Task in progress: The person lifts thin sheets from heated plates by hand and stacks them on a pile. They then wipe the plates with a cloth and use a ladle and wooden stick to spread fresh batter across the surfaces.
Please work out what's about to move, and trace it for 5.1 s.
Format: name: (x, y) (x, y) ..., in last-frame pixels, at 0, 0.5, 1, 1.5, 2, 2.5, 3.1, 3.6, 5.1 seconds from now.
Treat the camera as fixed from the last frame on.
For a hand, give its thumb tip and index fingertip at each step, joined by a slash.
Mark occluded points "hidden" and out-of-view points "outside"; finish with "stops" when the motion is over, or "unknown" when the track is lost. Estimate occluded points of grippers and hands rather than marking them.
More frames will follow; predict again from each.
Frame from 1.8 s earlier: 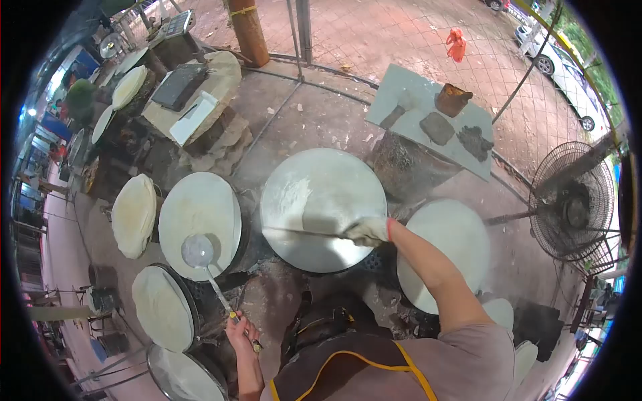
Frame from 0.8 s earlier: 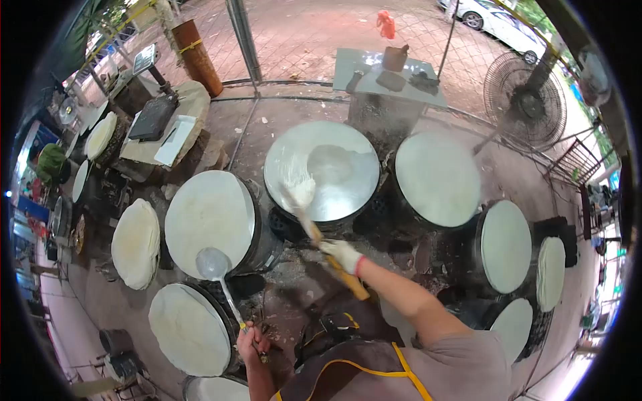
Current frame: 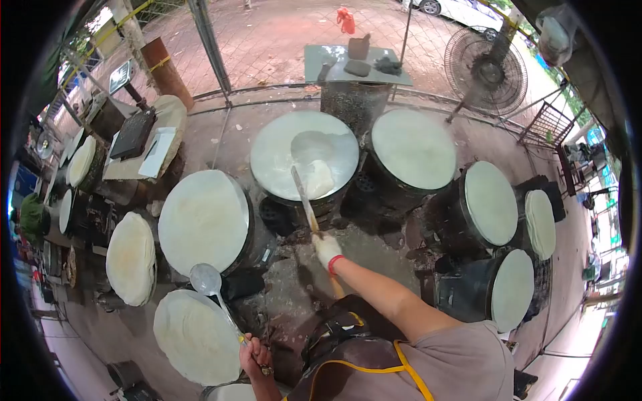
long-handled metal ladle: (223, 303) (275, 266) (324, 232) (317, 222) (297, 227) (290, 226) (293, 220) (313, 225) (249, 370)
flat wooden spreading stick: (315, 229) (361, 200) (377, 184) (373, 164) (353, 170) (363, 181) (354, 157) (348, 155) (274, 250)
left hand: (247, 344)/(248, 334) (300, 308)/(300, 297) (350, 275)/(348, 265) (338, 267)/(337, 257) (314, 271)/(315, 261) (302, 270)/(306, 259) (313, 260)/(313, 252) (326, 253)/(330, 253) (272, 385)/(271, 383)
right hand: (317, 231)/(317, 233) (360, 209)/(359, 210) (379, 185)/(379, 187) (376, 168)/(376, 168) (354, 167)/(353, 164) (359, 189)/(358, 185) (353, 159)/(352, 156) (353, 156)/(349, 156) (274, 273)/(273, 269)

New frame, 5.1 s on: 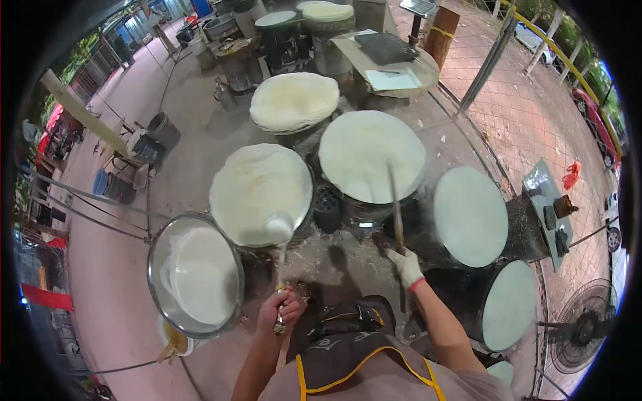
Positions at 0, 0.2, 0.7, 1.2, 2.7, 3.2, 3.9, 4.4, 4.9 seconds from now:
long-handled metal ladle: (281, 263) (208, 261) (183, 259) (225, 219) (191, 240) (193, 244) (194, 320) (221, 377) (248, 370)
flat wooden spreading stick: (399, 236) (319, 181) (291, 149) (424, 153) (265, 27) (275, 119) (196, 345) (250, 392) (273, 380)
thin round cooked sheet: (260, 193) (260, 193) (253, 179) (368, 158) (290, 54) (292, 98) stops
left hand: (274, 289)/(277, 288) (212, 283)/(215, 281) (185, 276)/(187, 274) (227, 239)/(225, 245) (198, 251)/(197, 259) (202, 259)/(204, 263) (207, 356)/(219, 346) (235, 391)/(239, 388) (258, 384)/(261, 379)
right hand: (379, 245)/(380, 242) (313, 189)/(323, 191) (283, 163)/(294, 164) (414, 156)/(419, 162) (280, 31)/(282, 30) (281, 116)/(280, 114) (205, 343)/(192, 323) (260, 323)/(264, 320) (315, 229)/(320, 229)

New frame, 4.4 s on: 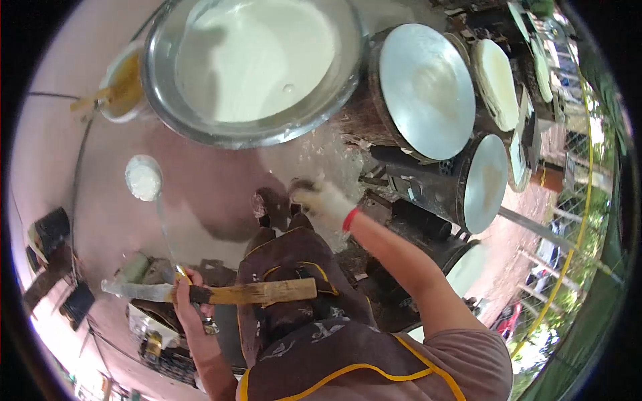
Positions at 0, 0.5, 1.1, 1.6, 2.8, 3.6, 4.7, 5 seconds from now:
long-handled metal ladle: (164, 231) (196, 227) (202, 221) (207, 220) (271, 63) (242, 59) (526, 186) (543, 234)
flat wooden spreading stick: (209, 294) (239, 279) (245, 273) (249, 277) (348, 82) (288, 79) (474, 239) (479, 253)
left hand: (179, 277)/(188, 271) (204, 266)/(213, 260) (212, 260)/(220, 254) (217, 261)/(224, 256) (257, 99)/(263, 116) (241, 79)/(234, 83) (512, 195)/(517, 201) (527, 251)/(526, 248)
right hand: (300, 195)/(298, 190) (373, 141)/(374, 145) (370, 137)/(369, 138) (372, 135)/(372, 137) (338, 92)/(335, 72) (290, 74)/(283, 82) (468, 255)/(472, 239) (475, 265)/(479, 254)

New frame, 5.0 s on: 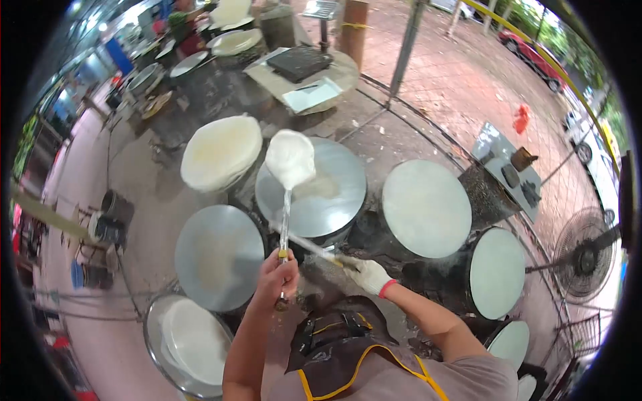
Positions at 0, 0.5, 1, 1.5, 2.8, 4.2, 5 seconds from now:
long-handled metal ladle: (287, 209) (324, 175) (291, 159) (267, 164) (235, 206) (281, 244) (178, 293)
flat wooden spreading stick: (338, 261) (363, 213) (329, 194) (333, 192) (325, 186) (342, 206) (265, 256)
left hand: (291, 261)/(290, 260) (320, 204)/(316, 198) (282, 189)/(278, 184) (248, 199)/(253, 179) (247, 244)/(245, 241) (289, 292)/(280, 283) (193, 327)/(195, 320)
right hand: (348, 269)/(344, 255) (359, 226)/(365, 221) (331, 202)/(336, 202) (328, 194)/(332, 194) (330, 180)/(328, 183) (350, 204)/(348, 207) (265, 260)/(270, 259)

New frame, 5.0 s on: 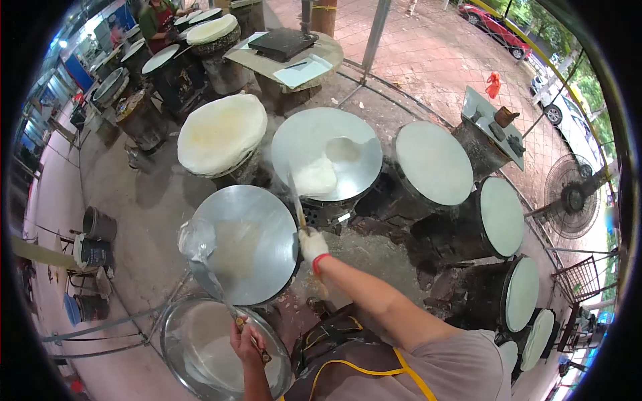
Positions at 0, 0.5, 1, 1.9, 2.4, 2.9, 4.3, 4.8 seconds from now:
long-handled metal ladle: (217, 289) (231, 291) (299, 255) (319, 235) (327, 222) (340, 222) (336, 261) (278, 268)
flat wooden spreading stick: (303, 226) (344, 222) (374, 208) (377, 177) (382, 172) (375, 153) (393, 167) (353, 206)
left hand: (246, 326)/(245, 317) (263, 332)/(258, 322) (321, 295)/(323, 285) (331, 278)/(332, 270) (339, 263)/(340, 256) (351, 252)/(353, 254) (347, 280)/(351, 284) (320, 299)/(315, 295)
right hand: (306, 229)/(308, 229) (338, 224)/(338, 226) (380, 214)/(379, 213) (382, 179)/(378, 173) (383, 173)/(380, 171) (380, 152)/(378, 159) (392, 176)/(388, 171) (363, 214)/(354, 207)

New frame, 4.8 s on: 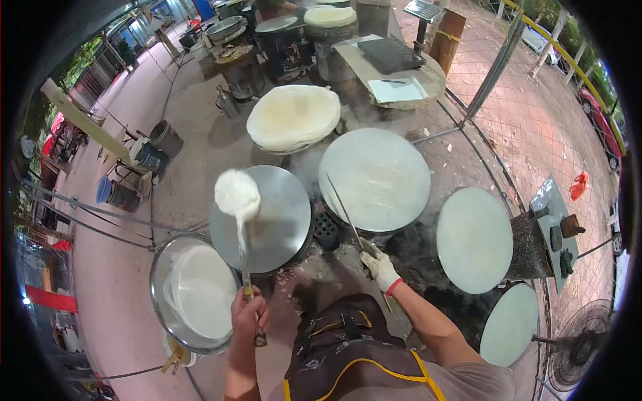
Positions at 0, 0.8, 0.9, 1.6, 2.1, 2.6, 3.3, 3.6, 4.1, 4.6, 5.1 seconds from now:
long-handled metal ladle: (244, 253) (237, 197) (235, 197) (214, 206) (198, 222) (195, 242) (185, 281) (187, 304) (196, 315) (194, 316) (176, 337)
flat wooden spreading stick: (360, 241) (284, 231) (286, 234) (264, 224) (256, 218) (250, 219) (252, 199) (280, 228) (275, 203) (273, 242) (231, 280)
left hand: (259, 296)/(259, 291) (231, 228)/(228, 222) (226, 229)/(225, 221) (197, 239)/(200, 222) (185, 256)/(186, 239) (189, 279)/(185, 264) (207, 307)/(205, 303) (210, 324)/(208, 320) (221, 335)/(218, 331) (212, 338)/(211, 333) (186, 359)/(187, 353)
right hand: (363, 253)/(361, 241) (283, 241)/(290, 238) (280, 244)/(288, 240) (261, 228)/(267, 224) (257, 222)/(261, 218) (253, 223)/(254, 223) (255, 206)/(256, 210) (287, 221)/(288, 224) (279, 205)/(279, 207) (283, 241)/(285, 242) (231, 291)/(236, 288)

